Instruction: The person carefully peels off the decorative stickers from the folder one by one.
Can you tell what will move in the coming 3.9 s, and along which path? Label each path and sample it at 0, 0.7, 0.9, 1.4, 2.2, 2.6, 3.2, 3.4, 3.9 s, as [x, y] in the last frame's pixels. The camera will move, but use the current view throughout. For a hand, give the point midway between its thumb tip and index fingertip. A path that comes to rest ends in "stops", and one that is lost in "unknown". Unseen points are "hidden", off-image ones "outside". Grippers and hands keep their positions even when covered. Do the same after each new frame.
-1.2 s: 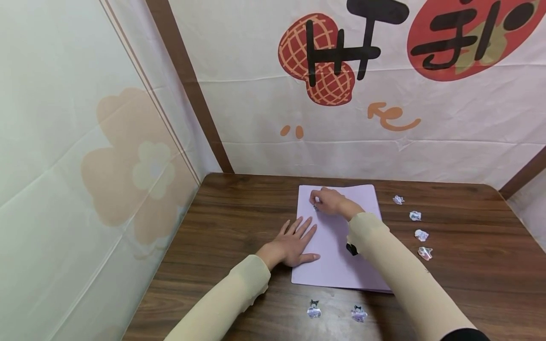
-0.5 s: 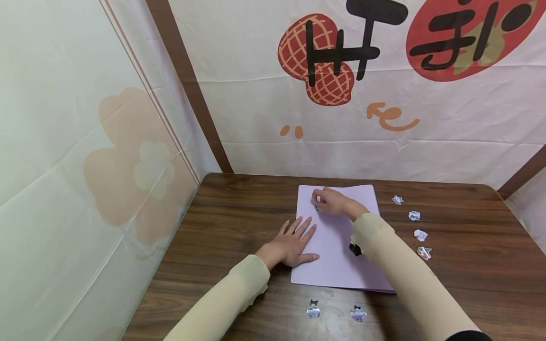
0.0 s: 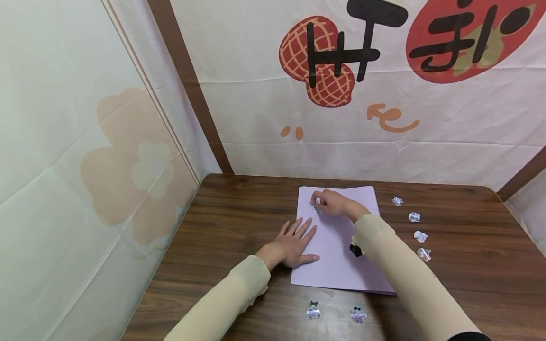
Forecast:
small cartoon sticker: [317, 205] [317, 205] [317, 205] [318, 206] [319, 205] [329, 209] [349, 213] [367, 223] [410, 253]
right hand: [304, 205] [305, 207] [305, 206] [307, 204] [310, 200] [317, 206] [339, 214] [357, 223] [398, 251]

